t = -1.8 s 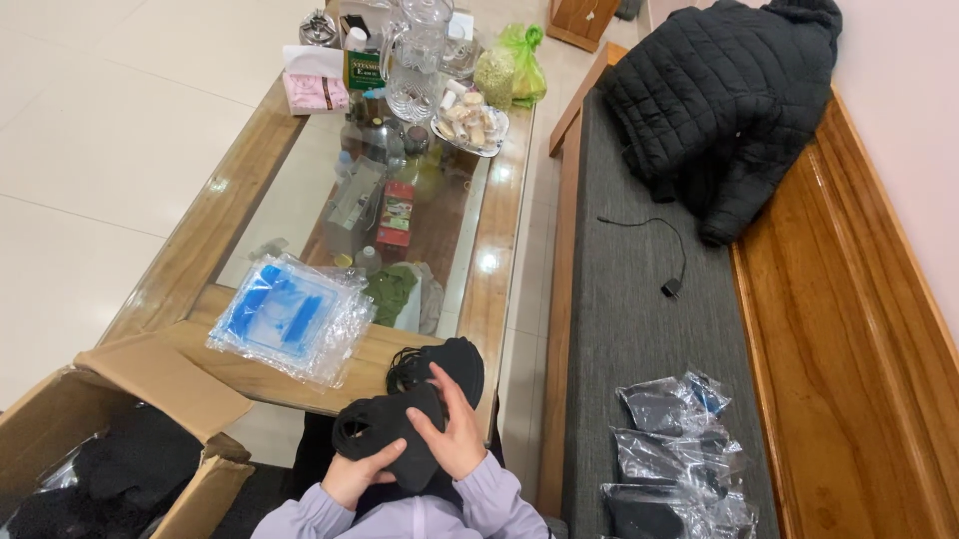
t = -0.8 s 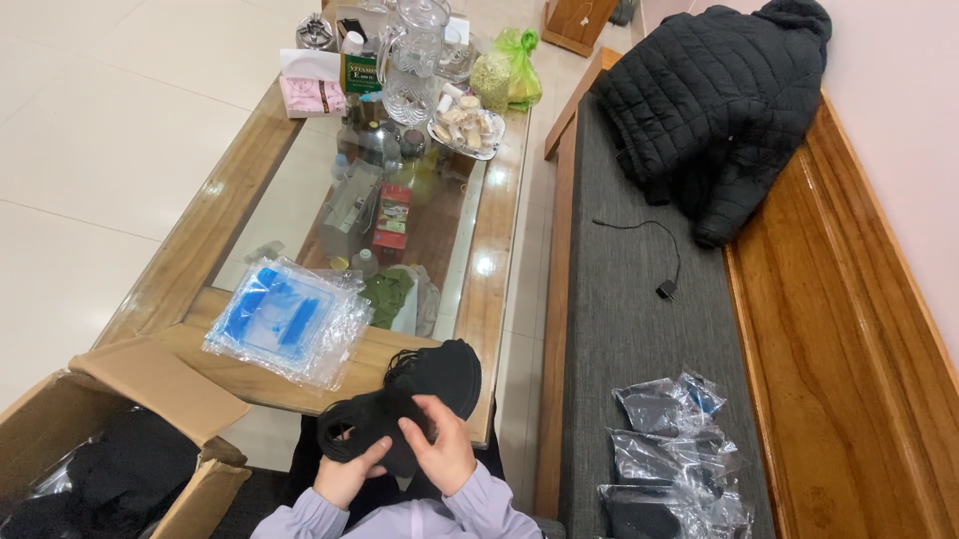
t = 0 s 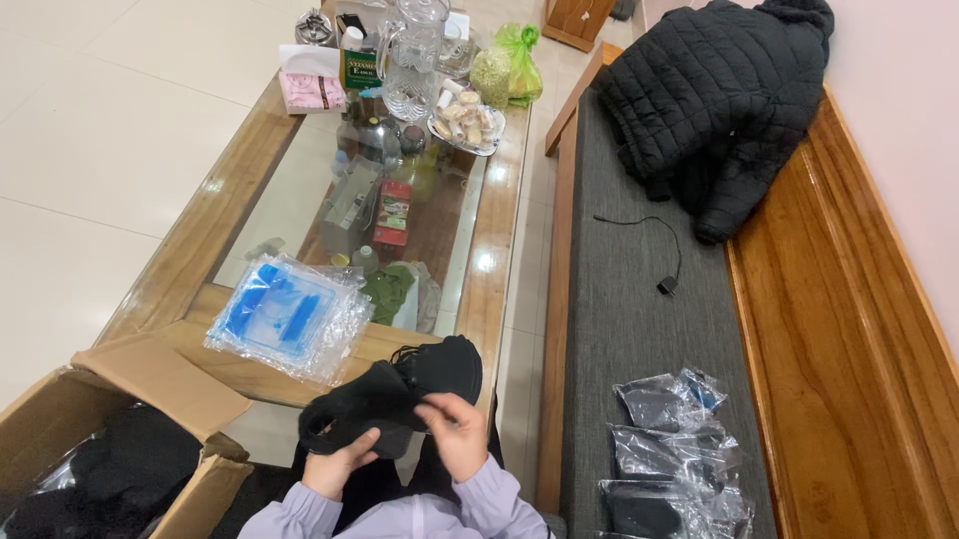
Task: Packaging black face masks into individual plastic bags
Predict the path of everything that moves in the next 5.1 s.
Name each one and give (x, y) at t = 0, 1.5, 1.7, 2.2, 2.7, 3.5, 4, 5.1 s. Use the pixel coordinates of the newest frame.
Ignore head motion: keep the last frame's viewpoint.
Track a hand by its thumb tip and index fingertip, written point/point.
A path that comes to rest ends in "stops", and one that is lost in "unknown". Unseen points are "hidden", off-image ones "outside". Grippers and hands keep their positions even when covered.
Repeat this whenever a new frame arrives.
stack of black face masks: (354, 419) (355, 413) (363, 415) (383, 425) (387, 439) (351, 419) (350, 422) (340, 408)
black face mask: (387, 397) (442, 373) (443, 372) (443, 372) (443, 372) (443, 372) (443, 372) hidden
black face mask: hidden hidden hidden hidden hidden (366, 405) (366, 409) (439, 373)
left hand: (375, 433)/(362, 415) (369, 426)/(356, 410) (378, 425)/(363, 411) (393, 445)/(384, 424) (397, 453)/(396, 436) (378, 429)/(365, 414) (382, 434)/(372, 417) (359, 424)/(338, 405)
right hand: (419, 408)/(420, 403) (455, 391)/(473, 377) (444, 383)/(455, 367) (405, 417)/(413, 375) (415, 406)/(412, 401) (398, 425)/(397, 413) (403, 421)/(400, 419) (457, 399)/(469, 389)

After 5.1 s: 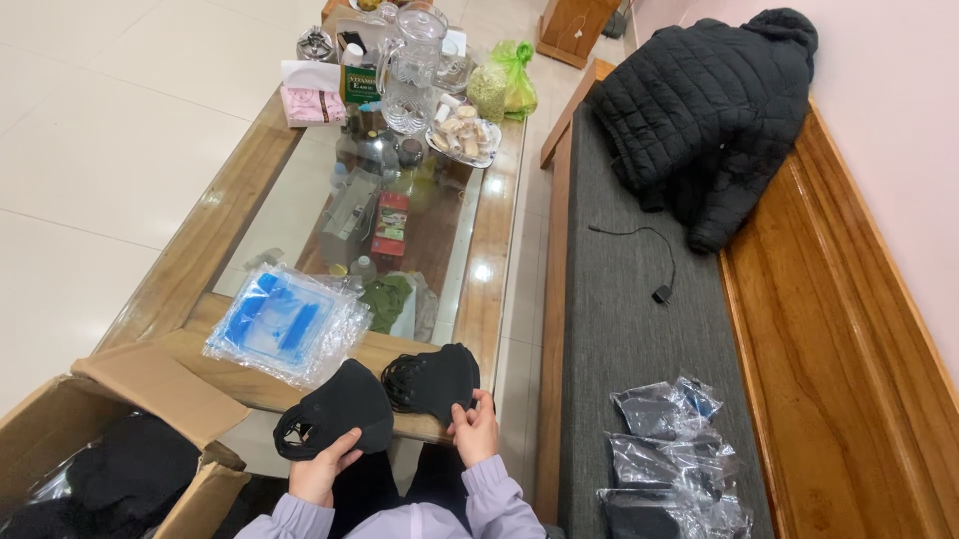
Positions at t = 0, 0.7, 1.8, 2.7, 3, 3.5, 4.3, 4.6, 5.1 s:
stack of black face masks: (340, 415) (339, 421) (387, 437) (358, 429) (349, 427) (340, 418) stops
black face mask: hidden hidden hidden (373, 414) (391, 401) (436, 382) stops
left hand: (359, 431)/(338, 412) (364, 435)/(340, 423) (399, 456)/(392, 436) (384, 443)/(373, 424) (374, 440)/(364, 427) (358, 432)/(334, 416) (360, 436)/(338, 414) (360, 435)/(342, 418) (355, 441)/(334, 422)
right hand: (457, 406)/(468, 397) (457, 407)/(470, 394) (417, 413)/(427, 378) (403, 429)/(408, 430) (423, 408)/(422, 413) (454, 399)/(462, 390) (459, 401)/(468, 400) stops

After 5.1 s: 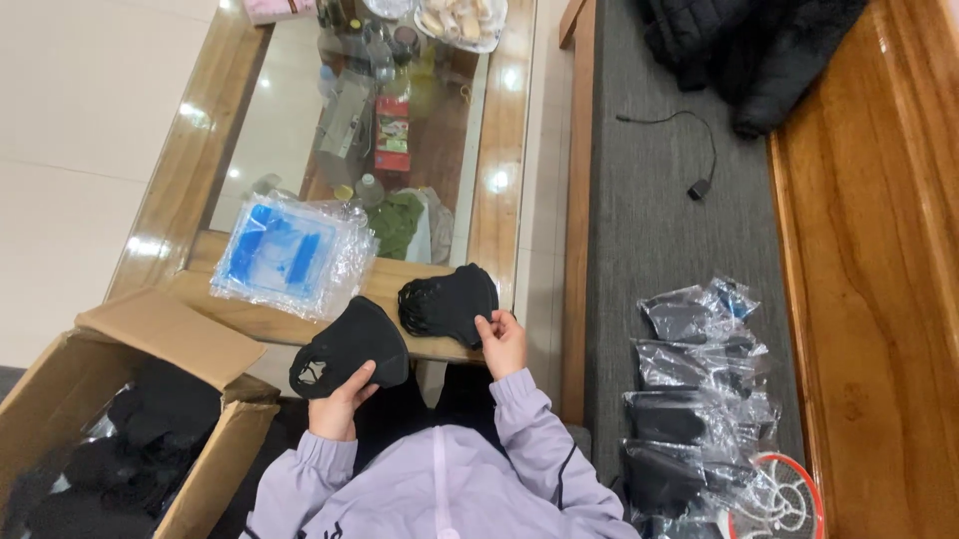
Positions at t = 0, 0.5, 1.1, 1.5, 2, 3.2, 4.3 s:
stack of black face masks: (354, 350) (387, 352) (400, 361) (390, 363) (369, 353) (358, 345) (394, 355)
black face mask: hidden hidden hidden hidden (383, 343) (453, 302) (457, 304)
left hand: (373, 366)/(351, 348) (402, 363)/(390, 343) (415, 375)/(407, 355) (409, 369)/(400, 351) (402, 364)/(392, 349) (379, 359)/(355, 340) (412, 370)/(403, 350)
right hand: (478, 316)/(487, 319) (443, 324)/(448, 307) (426, 340)/(428, 311) (422, 346)/(423, 340) (420, 353)/(418, 346) (476, 322)/(485, 312) (420, 347)/(426, 309)

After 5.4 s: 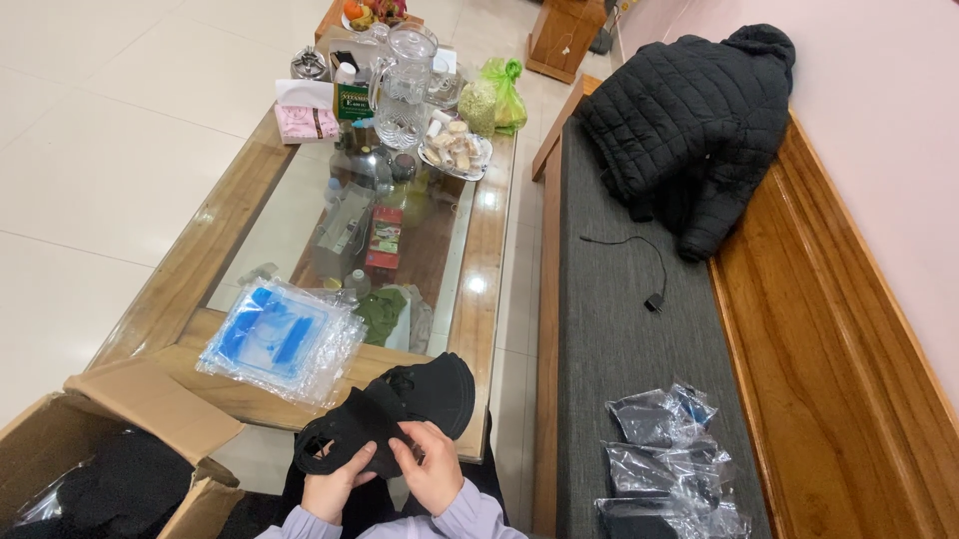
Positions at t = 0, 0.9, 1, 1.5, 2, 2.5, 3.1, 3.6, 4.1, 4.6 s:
stack of black face masks: (345, 437) (332, 428) (336, 428) (338, 428) (374, 436) (382, 445) (346, 437) (345, 442) (332, 429) (335, 429)
black face mask: (364, 419) (430, 392) (430, 389) (431, 390) (442, 383) (442, 383) (442, 383) (442, 383) hidden hidden
black face mask: hidden hidden hidden hidden hidden hidden (360, 421) (371, 419) (430, 392) (430, 390)
left hand: (372, 446)/(361, 432) (350, 441)/(326, 426) (355, 442)/(329, 428) (356, 441)/(332, 423) (388, 455)/(378, 432) (392, 465)/(390, 448) (373, 447)/(366, 434) (369, 450)/(361, 437) (347, 438)/(326, 424) (351, 441)/(331, 425)
right hand: (393, 441)/(394, 429) (446, 405)/(453, 406) (449, 402)/(455, 406) (452, 405)/(465, 398) (400, 424)/(414, 388) (408, 420)/(412, 394) (392, 440)/(396, 427) (406, 428)/(406, 423) (448, 411)/(459, 397) (449, 409)/(461, 393)

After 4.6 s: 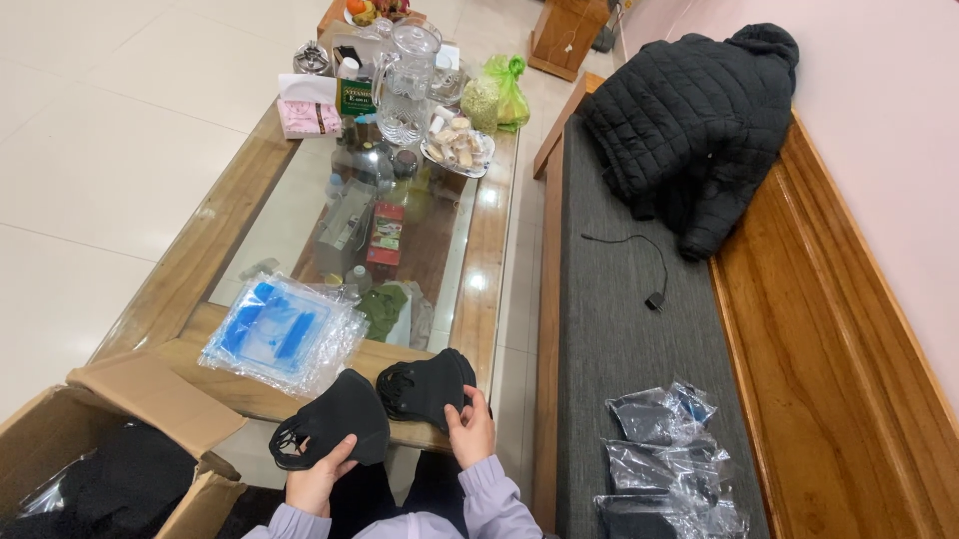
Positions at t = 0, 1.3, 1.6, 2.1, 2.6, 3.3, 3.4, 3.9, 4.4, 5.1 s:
stack of black face masks: (337, 424) (373, 430) (375, 430) (378, 444) (343, 435) (321, 427) (320, 426) (341, 426) (357, 428) (379, 442)
black face mask: hidden hidden hidden hidden (359, 422) (434, 379) (440, 380) stops
left hand: (353, 436)/(334, 420) (390, 446)/(383, 428) (390, 454)/(385, 432) (391, 461)/(390, 449) (374, 443)/(366, 431) (340, 439)/(318, 430) (340, 439)/(317, 431) (354, 441)/(336, 424) (370, 439)/(358, 423) (392, 457)/(383, 447)
right hand: (451, 406)/(462, 390) (402, 428)/(412, 387) (405, 425)/(413, 386) (412, 416)/(409, 414) (390, 440)/(390, 428) (443, 413)/(446, 409) (450, 409)/(452, 406) (453, 411)/(472, 380) (452, 407)/(461, 384) (409, 423)/(414, 389)

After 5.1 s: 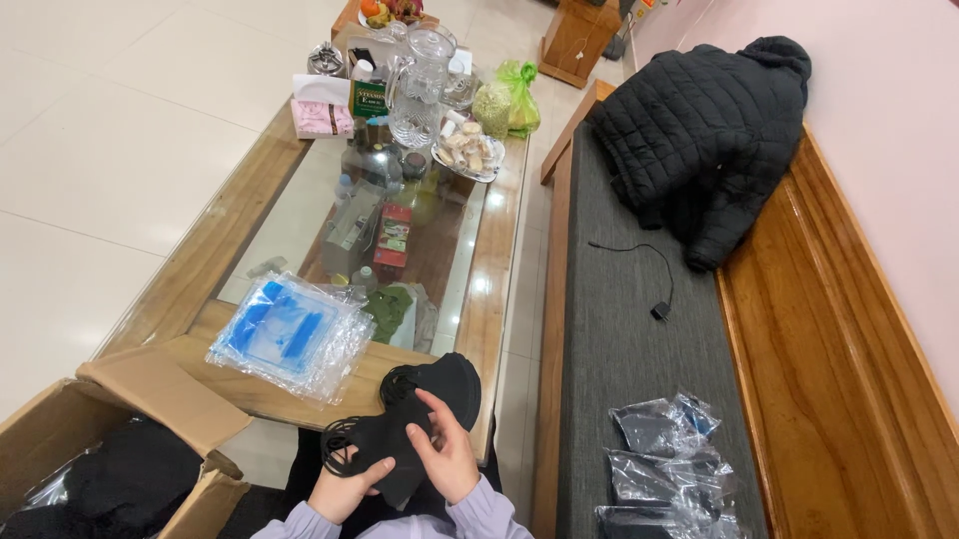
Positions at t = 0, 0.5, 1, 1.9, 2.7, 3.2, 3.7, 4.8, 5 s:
stack of black face masks: (381, 445) (382, 450) (353, 438) (320, 443) (369, 452) (369, 451) (387, 452) (366, 445) (360, 443)
black face mask: hidden hidden (367, 426) (438, 393) (438, 402) (443, 412) stops
left hand: (393, 460)/(384, 449) (392, 463)/(388, 456) (384, 452)/(379, 443) (348, 459)/(325, 451) (383, 473)/(376, 453) (382, 468)/(378, 451) (396, 461)/(393, 445) (391, 464)/(384, 449) (389, 453)/(369, 445)
right hand: (411, 426)/(417, 393) (413, 425)/(415, 425) (400, 442)/(400, 427) (453, 413)/(456, 414) (456, 416)/(464, 399) (440, 433)/(450, 406) (411, 466)/(421, 431) (414, 464)/(407, 456) (433, 446)/(427, 438)

